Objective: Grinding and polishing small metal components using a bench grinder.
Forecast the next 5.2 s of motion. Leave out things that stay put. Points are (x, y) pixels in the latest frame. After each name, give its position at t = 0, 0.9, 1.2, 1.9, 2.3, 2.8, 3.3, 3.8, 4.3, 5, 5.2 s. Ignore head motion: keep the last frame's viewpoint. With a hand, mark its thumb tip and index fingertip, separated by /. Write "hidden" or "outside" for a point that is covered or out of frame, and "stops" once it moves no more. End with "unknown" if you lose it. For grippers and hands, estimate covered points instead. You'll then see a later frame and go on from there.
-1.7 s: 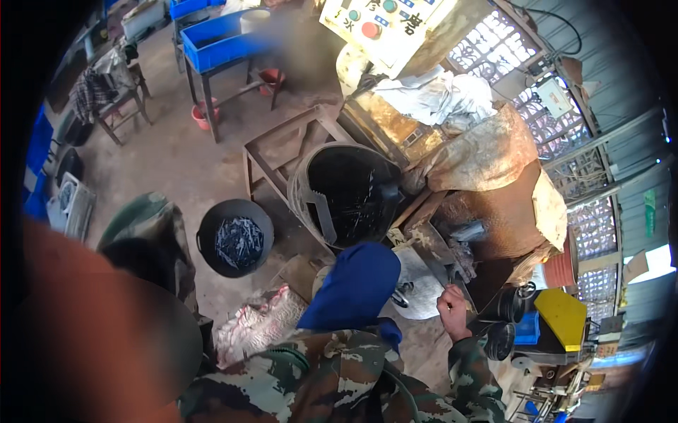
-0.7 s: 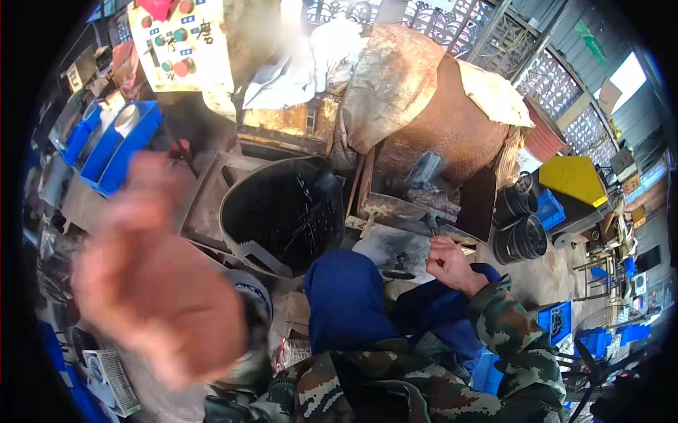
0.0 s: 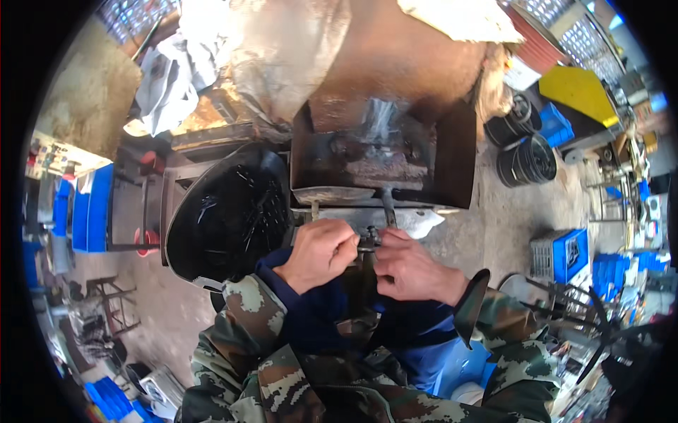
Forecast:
small flat metal blade: hidden hidden (240, 209) (264, 157) (353, 122) (377, 144) (376, 145) (377, 152) stops
dark thin metal pick tool: hidden hidden hidden (261, 181) hidden hidden hidden hidden hidden (354, 149) (361, 147)
left hand: (354, 240)/(342, 245) (257, 230)/(253, 218) (242, 215)/(240, 213) (264, 156)/(277, 152) (345, 128)/(353, 117) (354, 149)/(364, 143) (359, 147)/(367, 141) (356, 150)/(365, 145) (357, 151)/(359, 146) (345, 139)/(330, 152) (348, 136)/(334, 149)
right hand: (382, 278)/(388, 275) (376, 265)/(377, 260) (375, 263)/(378, 258) (376, 261)/(379, 259) (374, 266)/(377, 261) (374, 270)/(377, 263) (376, 268)/(378, 264) (378, 270)/(379, 265) (382, 273)/(379, 266) (395, 274)/(384, 261) (399, 270)/(385, 258)

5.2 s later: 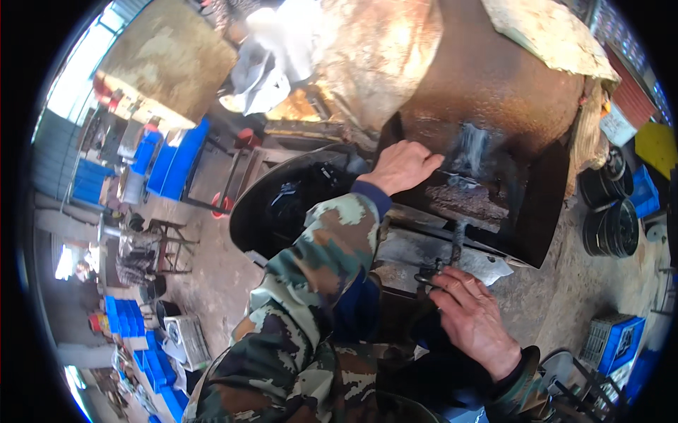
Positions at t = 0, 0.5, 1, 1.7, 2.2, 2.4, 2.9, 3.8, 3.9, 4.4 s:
hinged metal fixture with lever handle: (461, 225) (450, 232) (444, 239) (453, 245) (456, 247) (458, 247) (477, 228) (504, 139) stops
dark thin metal pick tool: (449, 173) hidden hidden hidden hidden hidden hidden (463, 170) (465, 166) (466, 165)
left hand: (438, 159)/(422, 169) (437, 156)/(431, 152) (438, 181)/(435, 167) (444, 191)/(441, 182) (445, 192)/(444, 186) (445, 191)/(445, 186) (452, 193)/(451, 188) (462, 204)/(459, 193) (464, 204)/(461, 192) (469, 210)/(466, 198)
right hand: (446, 314)/(436, 297) (460, 302)/(448, 283) (459, 284)/(454, 268) (462, 284)/(457, 266) (464, 281)/(461, 265) (465, 280)/(463, 263) (487, 250)/(497, 230) (526, 92)/(528, 97) (526, 90)/(529, 96) (524, 84)/(526, 91)

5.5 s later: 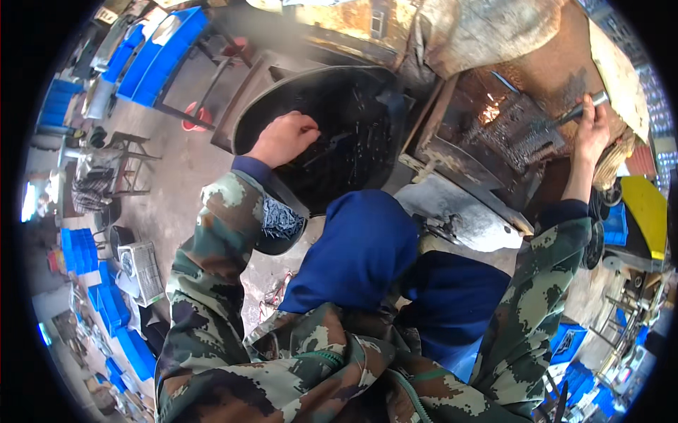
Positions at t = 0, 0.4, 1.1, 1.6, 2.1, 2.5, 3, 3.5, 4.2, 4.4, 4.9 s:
hinged metal fixture with lever handle: (549, 125) (548, 126) (545, 125) (546, 126) (545, 127) (550, 126) (546, 126) (594, 104) (554, 127) stops
small flat metal blade: hidden hidden hidden hidden hidden (340, 117) (424, 58) (586, 90) (567, 112) (562, 118) (551, 129)
dark thin metal pick tool: hidden hidden hidden hidden hidden (372, 127) (471, 75) (578, 83) (540, 131) (543, 128) (546, 133)
left hand: (317, 135)/(318, 130) (335, 151)/(330, 140) (314, 115)/(314, 110) (315, 151)/(320, 137) (293, 148)/(295, 142) (331, 136)/(331, 139) (431, 91)/(450, 90) (590, 124)/(592, 123) (530, 136)/(528, 125) (532, 136)/(530, 124) (534, 140)/(529, 129)

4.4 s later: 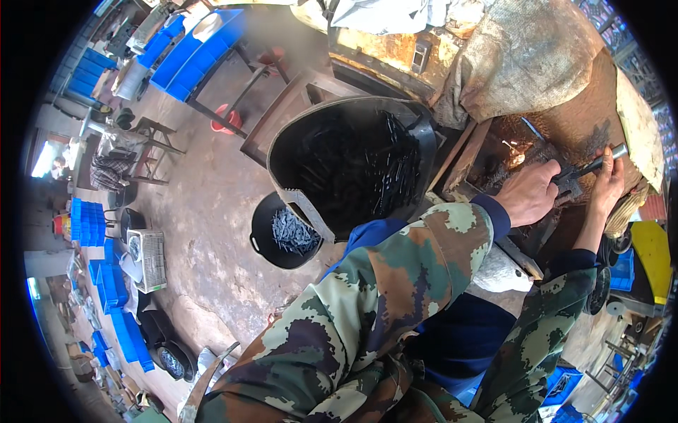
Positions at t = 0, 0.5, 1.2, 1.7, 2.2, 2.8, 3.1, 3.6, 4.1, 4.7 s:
hinged metal fixture with lever handle: (572, 174) (575, 173) (581, 172) (581, 172) (587, 161) (561, 220) (528, 248) stops
small flat metal blade: (580, 169) (569, 179) (572, 182) (574, 182) (585, 173) (552, 163) (539, 160) (519, 177) (570, 209) (577, 228)
dark thin metal pick tool: (561, 178) (564, 182) (568, 186) (571, 186) (581, 176) (565, 168) (537, 164) (520, 175) (558, 199) (528, 172)
left hand: (550, 185)/(550, 173) (552, 189)/(549, 178) (557, 191)/(550, 181) (561, 192)/(554, 186) (567, 187)/(558, 179) (555, 182)/(542, 176) (537, 176)/(528, 172) (514, 182)/(512, 178) (557, 211)/(550, 215) (516, 172)/(518, 170)
right hand: (607, 148)/(606, 146) (607, 148)/(604, 148) (608, 150)/(607, 148) (609, 151)/(605, 150) (604, 144)/(601, 145) (573, 228)/(577, 219) (511, 293)/(513, 278) (542, 267)/(542, 253) (578, 225)/(576, 211) (578, 238)/(574, 225)

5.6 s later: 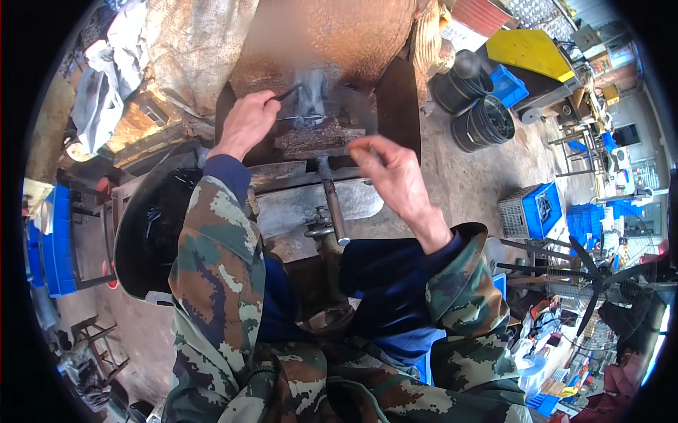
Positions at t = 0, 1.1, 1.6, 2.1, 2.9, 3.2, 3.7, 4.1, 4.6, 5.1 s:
hinged metal fixture with lever handle: (323, 166) (320, 95) (322, 82) (317, 85) (322, 84) (324, 83) (321, 80) (324, 80) stops
dark thin metal pick tool: (287, 93) (240, 64) (248, 83) (263, 70) (269, 71) (269, 71) (274, 71) (275, 74) (283, 76) (284, 76)
left hand: (273, 106)/(273, 101) (241, 82)/(250, 79) (256, 79)/(263, 91) (265, 80)/(272, 94) (270, 78)/(275, 93) (270, 79)/(276, 96) (274, 80)/(279, 94) (280, 80)/(282, 88) (284, 84)/(289, 89) (285, 85)/(289, 89)
right hand: (355, 156)/(351, 148) (323, 37)/(330, 39) (319, 24)/(326, 26) (321, 24)/(329, 26) stops

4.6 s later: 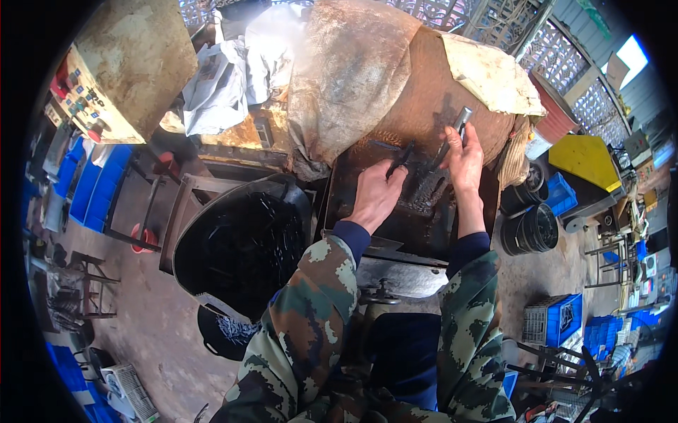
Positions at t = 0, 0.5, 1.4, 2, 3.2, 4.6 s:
hinged metal fixture with lever handle: (431, 178) (430, 179) (428, 178) (427, 175) (428, 177) (427, 239)
right hand: (447, 127)/(451, 123) (448, 127)/(451, 124) (448, 126)/(451, 121) (447, 127)/(451, 122) (447, 126)/(451, 121) (421, 277)/(421, 259)

